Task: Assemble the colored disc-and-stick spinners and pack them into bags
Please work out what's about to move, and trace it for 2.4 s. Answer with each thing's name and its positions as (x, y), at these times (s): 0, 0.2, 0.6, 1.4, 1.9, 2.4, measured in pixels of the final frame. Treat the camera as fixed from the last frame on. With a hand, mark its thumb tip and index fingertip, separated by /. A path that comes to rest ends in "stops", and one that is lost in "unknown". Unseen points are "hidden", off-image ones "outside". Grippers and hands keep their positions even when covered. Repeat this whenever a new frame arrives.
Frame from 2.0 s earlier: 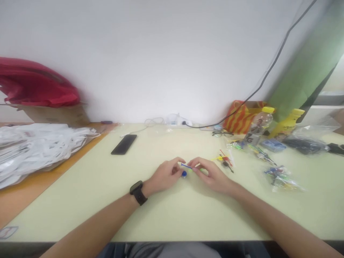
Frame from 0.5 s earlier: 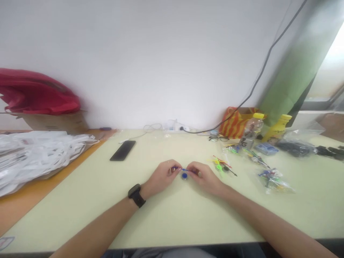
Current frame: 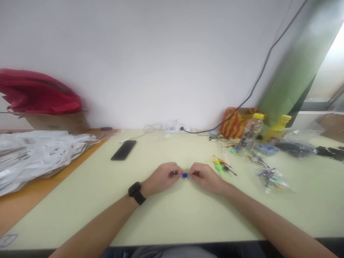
left hand: (180, 175)/(185, 177) (179, 175)/(187, 177) (181, 176)/(186, 178) (178, 165)/(181, 160) stops
right hand: (194, 176)/(190, 179) (194, 176)/(190, 179) (194, 176)/(191, 180) (193, 166)/(194, 163) (195, 161)/(194, 167) (195, 161)/(196, 167)

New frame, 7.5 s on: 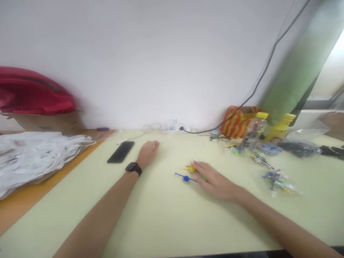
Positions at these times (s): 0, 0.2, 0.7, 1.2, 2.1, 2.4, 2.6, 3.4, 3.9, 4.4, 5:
blue arrow stick: (186, 178) (185, 179) (182, 188) stops
blue disc: (186, 179) (185, 180) (184, 187) stops
green spinner: (204, 178) (196, 186) (200, 190) stops
yellow spinner: (191, 169) (179, 172) (181, 180) stops
red spinner: (190, 166) (180, 170) (188, 181) stops
black spinner: (215, 174) (209, 175) (203, 182) stops
clear plastic bag: (167, 142) (167, 142) (174, 142) (186, 126) (187, 155) (187, 153) (187, 152) (183, 141) (188, 145) (189, 146) (189, 136)
left hand: (160, 144)/(161, 147) (158, 140)/(161, 143) (168, 135)/(171, 143) (173, 125)/(173, 132) (180, 144)/(177, 146) (178, 140)/(173, 142) (178, 140)/(174, 142) (172, 133)/(171, 132) (174, 135)/(172, 139) (173, 142)/(171, 144) (171, 142)/(171, 142)
right hand: (196, 180)/(191, 165) (187, 185)/(179, 176) (195, 166)/(191, 155) (198, 129)/(194, 125) (193, 150)/(193, 143) (195, 142)/(199, 145) (197, 142)/(201, 146) (195, 144)/(199, 147) (199, 141)/(203, 144) (202, 139)/(205, 144) (207, 133)/(209, 139)

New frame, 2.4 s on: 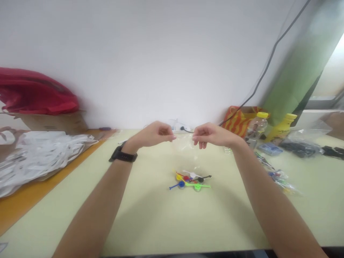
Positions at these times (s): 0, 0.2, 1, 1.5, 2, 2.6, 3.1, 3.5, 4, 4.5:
clear plastic bag: (184, 150) (185, 150) (181, 139) (186, 143) (187, 144) (187, 135) (190, 135) (191, 134) (190, 132) (184, 132)
left hand: (176, 138)/(171, 140) (176, 138)/(172, 140) (170, 132)/(170, 130) (172, 133)/(170, 137) (171, 140)/(169, 142) (170, 140)/(170, 141) (174, 148)/(173, 148) (174, 150)/(173, 149) (170, 145)/(168, 146) (162, 127)/(163, 127)
right hand: (192, 140)/(196, 143) (194, 140)/(199, 143) (192, 141)/(196, 145) (196, 138)/(201, 142) (199, 137)/(203, 141) (204, 131)/(207, 137) (207, 126)/(210, 133) (207, 125)/(211, 133) (211, 144)/(213, 143) (207, 135)/(212, 139)

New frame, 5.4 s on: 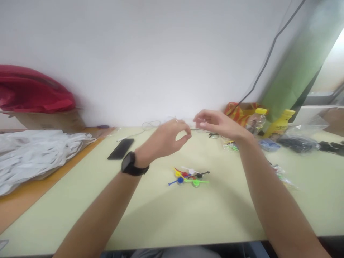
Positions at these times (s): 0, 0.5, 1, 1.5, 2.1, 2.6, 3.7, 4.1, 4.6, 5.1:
white spinner: (191, 171) (191, 171) (191, 171) (191, 171) (192, 163) (198, 124) (187, 137) (189, 137) (178, 153) (175, 151)
clear plastic bag: (191, 132) (191, 123) (185, 121) (169, 121) (171, 131) (178, 133) (184, 135) (186, 137) (185, 142) (178, 140)
left hand: (188, 136)/(191, 137) (186, 129)/(187, 131) (180, 123)/(178, 126) (162, 126)/(162, 128) (165, 133)/(164, 134) (172, 132)/(170, 136) (181, 136)/(180, 140) (184, 137)/(184, 140) (178, 133)/(177, 137) (173, 132)/(172, 135)
right hand: (199, 127)/(195, 125) (205, 138)/(181, 128) (204, 136)/(184, 136) (194, 150)/(194, 154) (198, 165)/(197, 165) (203, 119)/(200, 124) (195, 132)/(191, 130) (193, 132)/(192, 130) (202, 134)/(200, 134) (200, 182)/(198, 176)

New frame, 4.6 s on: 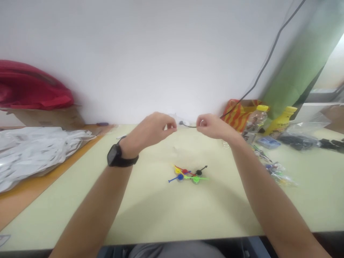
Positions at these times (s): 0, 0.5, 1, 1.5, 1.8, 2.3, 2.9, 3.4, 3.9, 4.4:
red spinner: (185, 171) (185, 171) (185, 171) (185, 171) (185, 171) (185, 171) (185, 171) (181, 161) (192, 119) (180, 144)
black spinner: (199, 172) (199, 172) (202, 166) (193, 120) (187, 114) (189, 134) (180, 136) (177, 143) (181, 149) (185, 148)
white spinner: (175, 149) (172, 147) (174, 149) (173, 147) (173, 146) (175, 144) (177, 142) (173, 146) (176, 151) (178, 151)
clear plastic bag: (184, 138) (176, 137) (178, 137) (177, 137) (181, 138) (186, 140) (178, 133) (177, 135) (180, 140) (182, 141)
left hand: (176, 129)/(175, 133) (171, 128)/(170, 131) (174, 129)/(173, 132) (172, 128)/(172, 131) (176, 130)/(175, 133) (181, 135)/(183, 138) (173, 121)/(173, 124) (174, 127)/(173, 130) (179, 130)/(179, 133) (182, 130)/(182, 133)
right hand: (201, 130)/(199, 130) (199, 178)/(197, 173) (200, 168)/(193, 164) (198, 118)/(198, 116) (195, 113)/(194, 113) (193, 127)/(188, 129) (191, 165)/(189, 165) (187, 164)/(178, 163) (195, 113)/(196, 113) (185, 122)/(184, 126)

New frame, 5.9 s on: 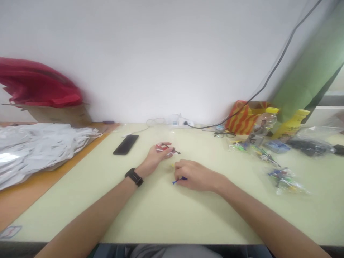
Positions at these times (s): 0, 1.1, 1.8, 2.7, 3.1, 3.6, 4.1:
blue arrow stick: (179, 180) (183, 128) (186, 139) (180, 146) (178, 149) (180, 151) (183, 155)
blue disc: (184, 178) (182, 127) (185, 140) (180, 149) (178, 152) (180, 155) (182, 158)
yellow spinner: (174, 167) (174, 167) (174, 167) (174, 167) (174, 171) (180, 160) (182, 134)
red spinner: (164, 148) (174, 157) (177, 160) (169, 155) (170, 155) (171, 158) (176, 161)
black spinner: (173, 150) (180, 158) (179, 157) hidden hidden hidden (182, 162)
white spinner: (162, 151) (171, 159) (171, 160) (169, 158) (167, 157) (169, 159) (171, 161)
clear plastic bag: (170, 142) (180, 148) (181, 150) (175, 144) (175, 145) (174, 147) (180, 149)
left hand: (173, 148)/(171, 145) (184, 160)/(182, 156) (185, 162)/(182, 158) (181, 161)/(180, 155) (175, 161)/(178, 151) (181, 160)/(180, 155) (184, 164)/(182, 158)
right hand: (179, 184)/(180, 186) (188, 124)/(183, 126) (193, 132)/(188, 134) (181, 164)/(181, 168) (179, 171)/(177, 175) (183, 157)/(184, 158) (188, 134)/(186, 135)

